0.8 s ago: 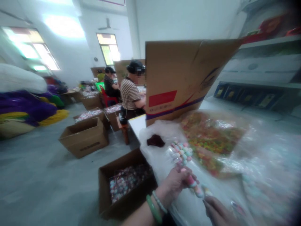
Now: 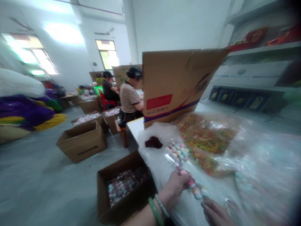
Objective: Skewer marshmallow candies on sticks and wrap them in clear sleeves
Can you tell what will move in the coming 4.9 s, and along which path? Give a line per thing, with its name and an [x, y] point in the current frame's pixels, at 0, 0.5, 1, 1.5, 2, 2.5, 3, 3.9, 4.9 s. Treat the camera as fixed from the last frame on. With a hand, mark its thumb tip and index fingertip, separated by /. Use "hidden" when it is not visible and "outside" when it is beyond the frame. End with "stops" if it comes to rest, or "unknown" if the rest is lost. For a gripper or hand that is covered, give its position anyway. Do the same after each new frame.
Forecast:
marshmallow skewer with blue end candy: [192, 185] [191, 181] [196, 182] [199, 185] [197, 181] [196, 179] [197, 179] [195, 180] [201, 185]
clear printed sleeve: [185, 176] [187, 172] [191, 173] [195, 177] [194, 175] [192, 175] [194, 175] [192, 176] [199, 180]
left hand: [193, 175]/[191, 176] [188, 167]/[190, 169] [189, 163]/[193, 168] [198, 171]/[200, 177] [193, 168]/[198, 173] [192, 167]/[195, 169] [194, 170]/[197, 172] [191, 168]/[197, 171] [199, 170]/[202, 173]

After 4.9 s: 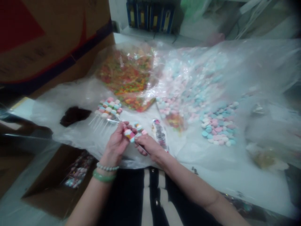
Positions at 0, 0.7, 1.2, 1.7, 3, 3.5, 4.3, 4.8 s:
marshmallow skewer with blue end candy: [129, 134] [132, 132] [131, 131] [133, 131] [127, 132] [124, 133] [130, 130] [137, 136]
clear printed sleeve: [126, 131] [129, 130] [129, 128] [130, 128] [125, 131] [123, 130] [132, 127] [138, 133]
left hand: [125, 122]/[127, 124] [126, 121]/[128, 124] [127, 123]/[130, 124] [132, 124]/[132, 125] [139, 131]/[140, 133] [134, 141]/[135, 140] [132, 138]/[130, 141] [138, 145]/[136, 148]
right hand: [134, 137]/[136, 145] [141, 140]/[141, 143] [139, 137]/[138, 140] [138, 135]/[139, 140] [139, 141]/[137, 139] [132, 143]/[133, 140] [153, 128]/[152, 129] [154, 130]/[152, 132]

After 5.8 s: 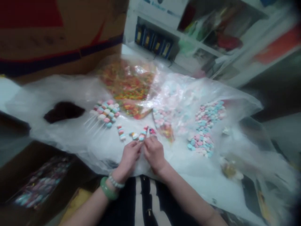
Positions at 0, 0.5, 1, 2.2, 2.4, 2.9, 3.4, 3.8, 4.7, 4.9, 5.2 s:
marshmallow skewer with blue end candy: [143, 134] [148, 137] [145, 134] [129, 129] [128, 130] [138, 135] [142, 138] [141, 139] [135, 135] [137, 135] [139, 135]
clear printed sleeve: [144, 132] [149, 135] [146, 132] [130, 126] [129, 127] [139, 132] [143, 135] [142, 135] [137, 132] [139, 132] [141, 132]
gold twist tie: hidden hidden [146, 145] [135, 164] [132, 165] [143, 148] [142, 149] [142, 147] [140, 149] [142, 149] [143, 149]
left hand: [144, 142]/[139, 148] [150, 143]/[145, 147] [146, 141]/[141, 146] [131, 138]/[128, 140] [131, 138]/[128, 140] [140, 144]/[135, 147] [143, 147]/[138, 151] [143, 148]/[139, 151] [138, 143]/[133, 148] unknown
right hand: [146, 143]/[143, 146] [151, 146]/[147, 146] [150, 146]/[149, 144] [146, 145]/[144, 147] [140, 163]/[137, 165] [144, 152]/[143, 151] [142, 154]/[143, 149] [143, 152]/[142, 147] [145, 155]/[143, 152] [147, 150]/[146, 151] [144, 150]/[145, 152]

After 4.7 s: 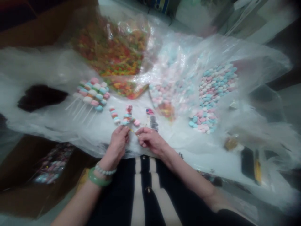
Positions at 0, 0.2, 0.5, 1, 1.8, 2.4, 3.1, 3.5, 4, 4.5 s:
marshmallow skewer with blue end candy: [127, 118] [129, 118] [131, 117] [141, 122] [140, 120] [145, 122] [145, 130] [145, 134] [120, 158] hidden
clear printed sleeve: [128, 114] [130, 114] [132, 113] [143, 119] [142, 116] [147, 118] [146, 129] [145, 135] [127, 160] hidden
gold twist tie: [134, 132] [135, 132] [136, 132] [137, 130] [137, 128] [141, 135] hidden hidden hidden hidden
right hand: [139, 138]/[137, 134] [141, 132]/[140, 134] [137, 132]/[139, 135] [139, 132]/[135, 133] [141, 131]/[137, 132] [140, 137]/[138, 129] [145, 120]/[147, 125] [140, 124]/[144, 127] [117, 159]/[122, 161] [136, 124]/[131, 125]

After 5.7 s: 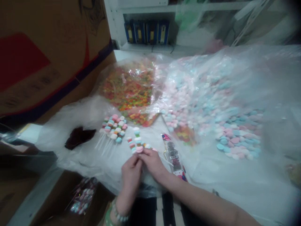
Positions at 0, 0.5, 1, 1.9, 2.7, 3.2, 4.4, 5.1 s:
marshmallow skewer with pink end candy: [138, 141] [148, 138] [148, 146] [180, 142] [174, 146] [185, 147] [181, 159] [176, 157]
clear printed sleeve: hidden hidden hidden [174, 154] [170, 155] [174, 158] [168, 168] [161, 168]
white marshmallow: hidden hidden [134, 135] [122, 150] stops
left hand: [142, 159]/[146, 160] [124, 118]/[121, 120] [136, 133]/[131, 133] [171, 162]/[167, 168] [170, 166]/[170, 166] [172, 168]/[173, 171] [172, 165]/[169, 166] [162, 164]/[164, 167]
right hand: [138, 154]/[136, 157] [154, 149]/[156, 156] [158, 157]/[153, 161] [185, 155]/[184, 157] [177, 158]/[180, 154] [186, 159]/[193, 164] [179, 180]/[180, 176] [176, 174]/[177, 177]

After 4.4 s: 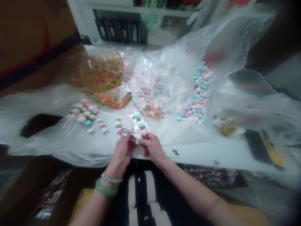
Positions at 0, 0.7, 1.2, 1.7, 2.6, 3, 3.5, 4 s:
marshmallow skewer with pink end candy: [141, 126] [138, 126] [129, 136] [126, 142] [126, 142] [125, 144] [126, 140] [123, 137]
clear printed sleeve: [130, 135] [126, 138] [108, 135] [104, 135] [111, 136] [111, 134] [115, 132] [114, 132]
left hand: [133, 132]/[132, 134] [128, 136]/[129, 138] [107, 135]/[110, 131] [99, 133]/[100, 130] [112, 133]/[114, 133] [117, 135]/[119, 133] [123, 135]/[124, 134] [124, 135]/[124, 134]
right hand: [138, 142]/[141, 140] [137, 139]/[139, 143] [138, 145]/[137, 150] [141, 147]/[137, 148] [137, 149]/[136, 156] [136, 152]/[132, 155] [135, 150]/[132, 151] [137, 147]/[134, 150]

